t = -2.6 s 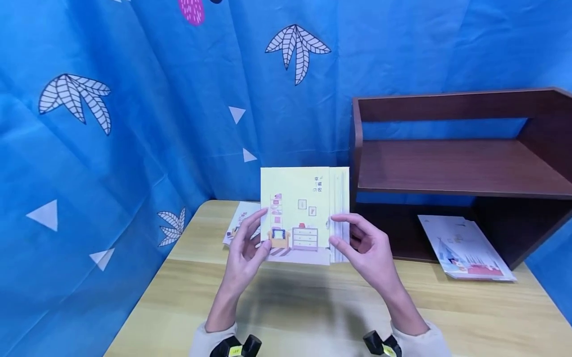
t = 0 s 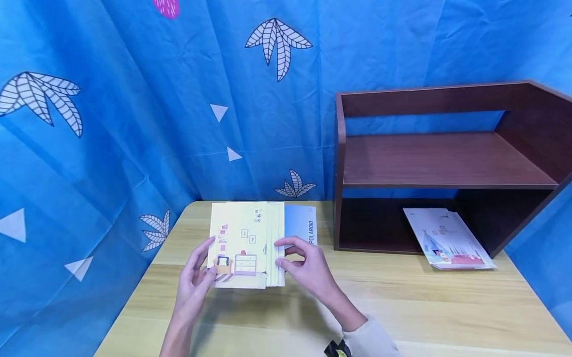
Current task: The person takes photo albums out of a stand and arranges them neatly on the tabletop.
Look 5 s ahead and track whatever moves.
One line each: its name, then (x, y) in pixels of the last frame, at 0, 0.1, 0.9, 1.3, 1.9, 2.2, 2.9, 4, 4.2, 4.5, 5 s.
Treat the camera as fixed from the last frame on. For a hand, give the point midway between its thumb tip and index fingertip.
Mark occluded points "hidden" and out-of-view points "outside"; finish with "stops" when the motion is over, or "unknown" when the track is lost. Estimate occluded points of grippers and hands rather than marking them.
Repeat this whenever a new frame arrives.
stack of yellow albums with armchair cover: (247, 245) (245, 246) (240, 256) (236, 261) (230, 269) (223, 274) (223, 282) (223, 285) stops
left hand: (209, 253) (208, 254) (204, 261) (201, 268) (195, 272) (191, 276) (193, 282) (194, 287) (196, 287) (198, 287) (204, 276)
right hand: (272, 254) (270, 256) (267, 263) (262, 269) (254, 275) (248, 280) (246, 288) (246, 293) (249, 293) stops

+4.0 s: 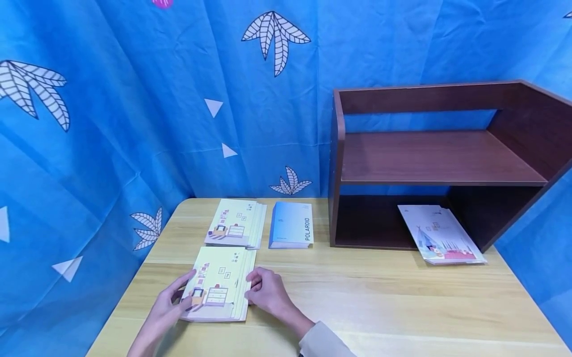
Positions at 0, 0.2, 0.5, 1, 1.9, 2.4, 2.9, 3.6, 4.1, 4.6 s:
left hand: (189, 286) (191, 286) (194, 286) (200, 275) (217, 263) (229, 256) (247, 254) (272, 250) (285, 247) (302, 251)
right hand: (243, 292) (245, 292) (248, 291) (249, 289) (271, 265) (289, 257) (311, 254) (335, 249) (350, 248) (364, 245)

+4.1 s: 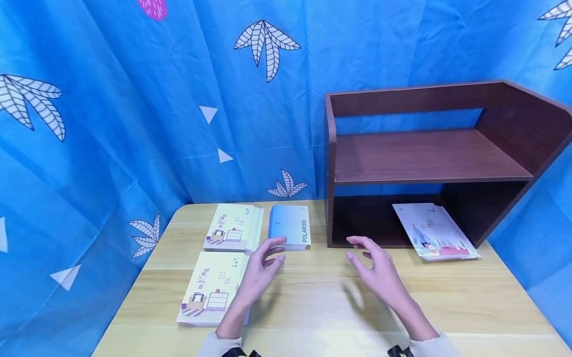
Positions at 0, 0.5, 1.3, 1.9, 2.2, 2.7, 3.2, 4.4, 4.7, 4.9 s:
left hand: (282, 249) (299, 252) (326, 251) (348, 246) (362, 246) (378, 245) (394, 243) (414, 238) (419, 241) (421, 241)
right hand: (345, 247) (359, 244) (383, 246) (410, 245) (423, 246) (443, 247) (462, 246) (470, 244) (466, 244) (464, 243)

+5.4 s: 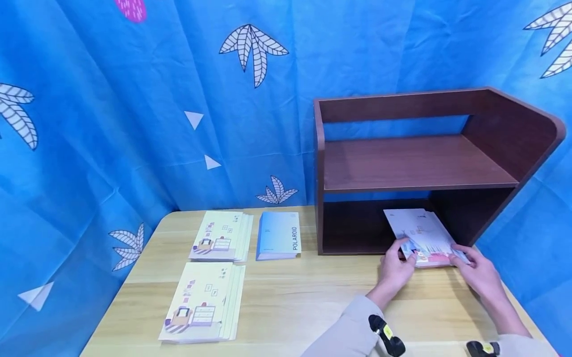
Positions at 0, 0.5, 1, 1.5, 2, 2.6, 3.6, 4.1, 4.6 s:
stack of yellow albums with tent cover: (424, 238) (424, 242) (428, 248) (431, 252) (432, 251) (427, 251) (428, 250) (421, 244) (418, 243)
left hand: (412, 247) (406, 249) (404, 257) (405, 262) (404, 262) (397, 259) (392, 260) (385, 256) (379, 256)
right hand: (451, 251) (446, 259) (448, 267) (456, 268) (460, 268) (455, 268) (461, 260) (457, 257) (454, 259)

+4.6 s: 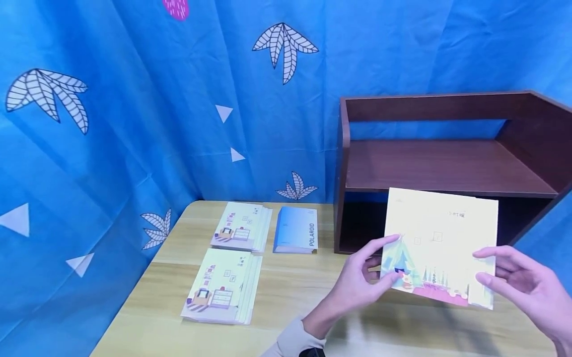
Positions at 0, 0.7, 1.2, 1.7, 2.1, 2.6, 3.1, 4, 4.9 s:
stack of yellow albums with tent cover: (440, 248) (422, 231) (391, 227) (375, 227) (364, 223) (345, 222) (329, 226) (307, 237) (296, 248)
left hand: (398, 258) (378, 245) (347, 240) (330, 237) (319, 232) (302, 232) (286, 235) (269, 241) (260, 249)
right hand: (478, 269) (460, 252) (426, 245) (409, 245) (397, 241) (378, 240) (362, 242) (338, 246) (323, 256)

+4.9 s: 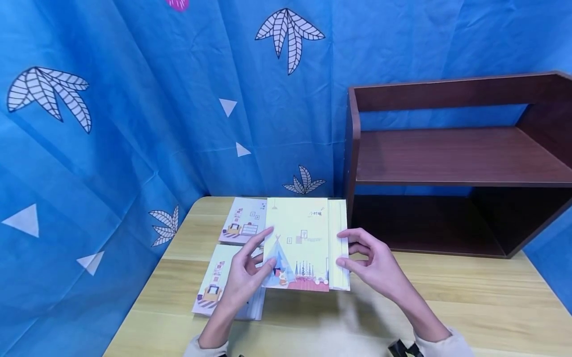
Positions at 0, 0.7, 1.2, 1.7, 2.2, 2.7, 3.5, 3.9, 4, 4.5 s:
stack of yellow albums with tent cover: (307, 244) (304, 255) (304, 259) (303, 267) (302, 272) (302, 275) (303, 283) (303, 284) (303, 284) hidden
left hand: (270, 246) (268, 252) (269, 258) (271, 264) (270, 268) (271, 271) (274, 277) stops
right hand: (335, 251) (331, 260) (330, 264) (329, 271) (326, 276) (326, 279) (328, 287) stops

